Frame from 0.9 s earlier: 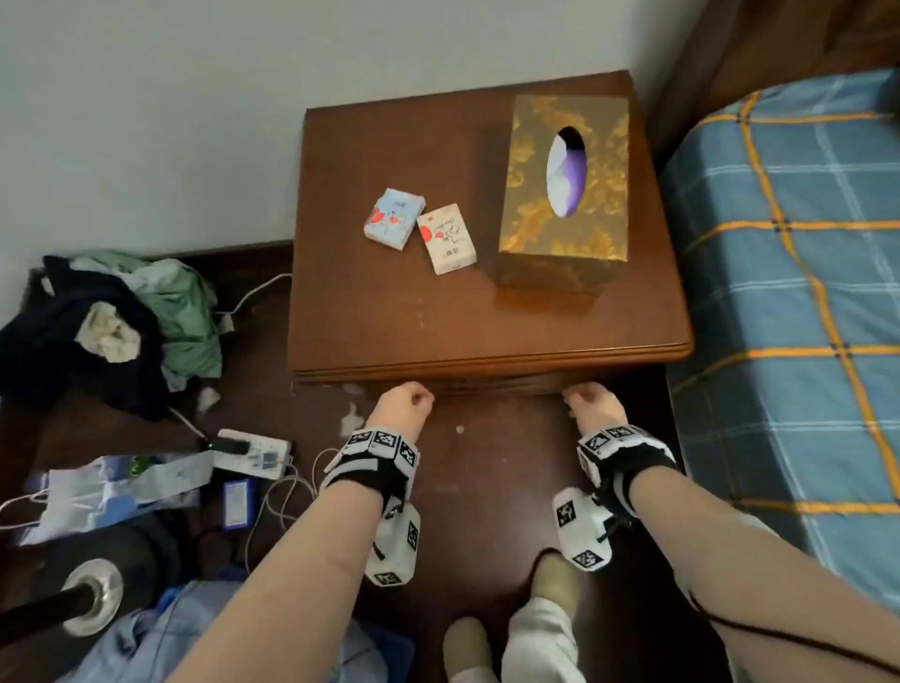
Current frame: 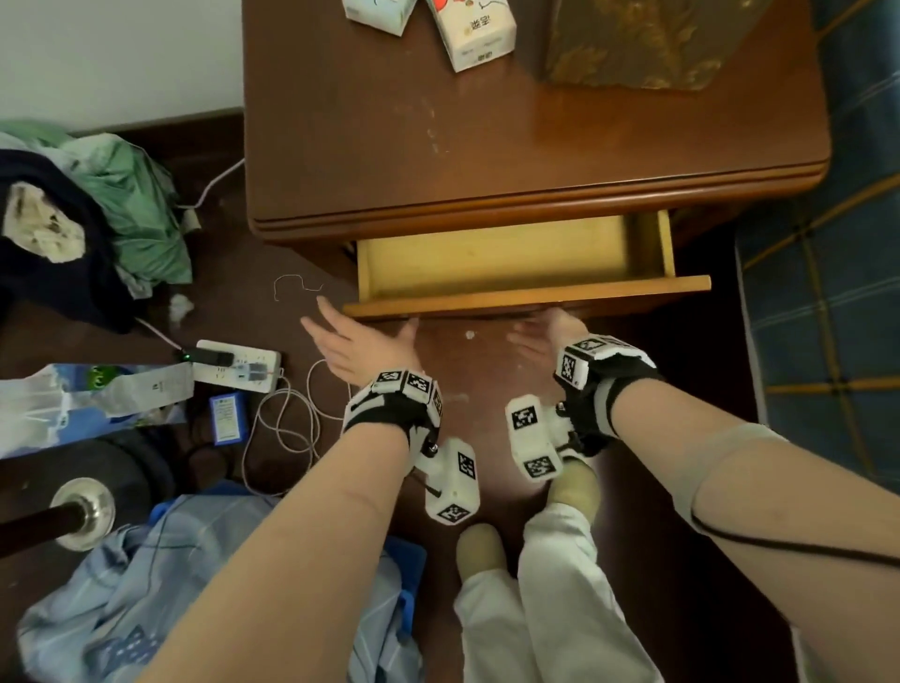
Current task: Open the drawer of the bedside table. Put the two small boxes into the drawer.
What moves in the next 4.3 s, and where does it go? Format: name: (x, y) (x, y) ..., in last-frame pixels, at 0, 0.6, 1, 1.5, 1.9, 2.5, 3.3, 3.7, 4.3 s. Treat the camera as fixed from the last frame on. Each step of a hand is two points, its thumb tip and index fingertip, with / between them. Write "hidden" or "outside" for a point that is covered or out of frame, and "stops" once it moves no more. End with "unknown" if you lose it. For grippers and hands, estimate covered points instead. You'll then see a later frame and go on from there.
light wooden drawer: (515, 268) (515, 295) (517, 308) (523, 325) stops
small blue tissue pack: (380, 10) (380, 10) (380, 10) (380, 10) (407, 1) outside (432, 330) (411, 354) (410, 349)
small cream tissue pack: (472, 28) (472, 28) (472, 28) (458, 18) (462, 75) (471, 17) hidden hidden hidden
left hand: (415, 314)/(321, 302) (454, 344)/(430, 341) (454, 374)/(435, 364) (341, 14)/(340, 18) outside outside (413, 320)/(398, 294) (398, 328)/(410, 318) (404, 323)/(403, 321)
right hand: (537, 320)/(518, 319) (576, 328)/(573, 328) (580, 354)/(565, 342) outside outside outside (441, 320)/(461, 309) (411, 341)/(431, 317) (429, 342)/(437, 340)

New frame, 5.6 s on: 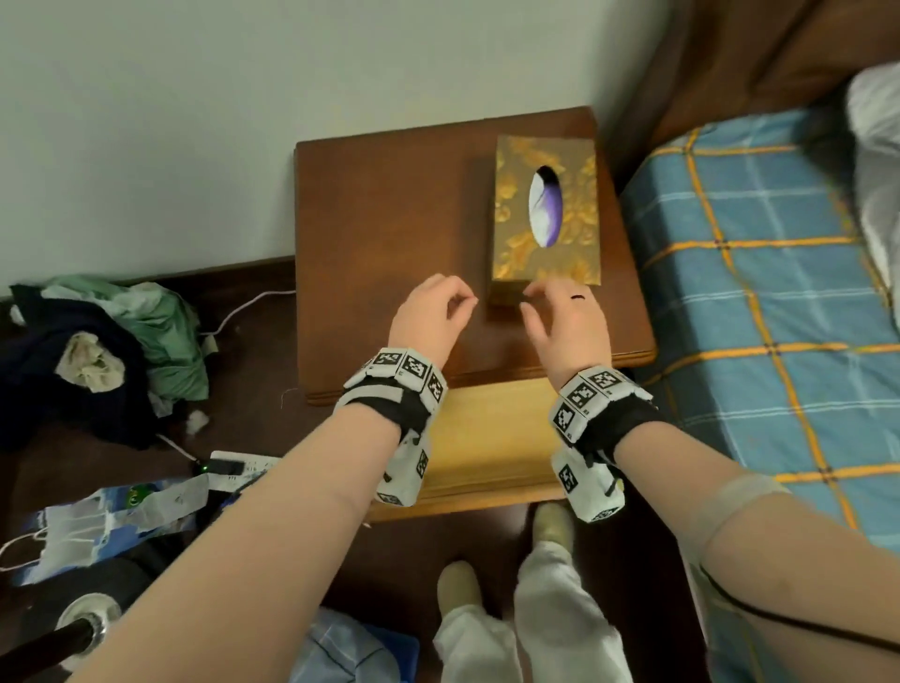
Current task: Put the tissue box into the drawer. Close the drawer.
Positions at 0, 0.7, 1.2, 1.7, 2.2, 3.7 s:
gold floral tissue box: (546, 215) (532, 263) (507, 339) (515, 425) (511, 428) (525, 425)
left hand: (470, 301)/(472, 306) (526, 273)/(497, 249) (493, 374)/(446, 350) (479, 444)/(438, 425) (472, 462)/(441, 451) (414, 505)/(355, 496)
right hand: (522, 306)/(525, 293) (582, 288)/(582, 269) (580, 403)/(592, 343) (592, 458)/(603, 414) (563, 421)/(575, 389) (583, 488)/(598, 489)

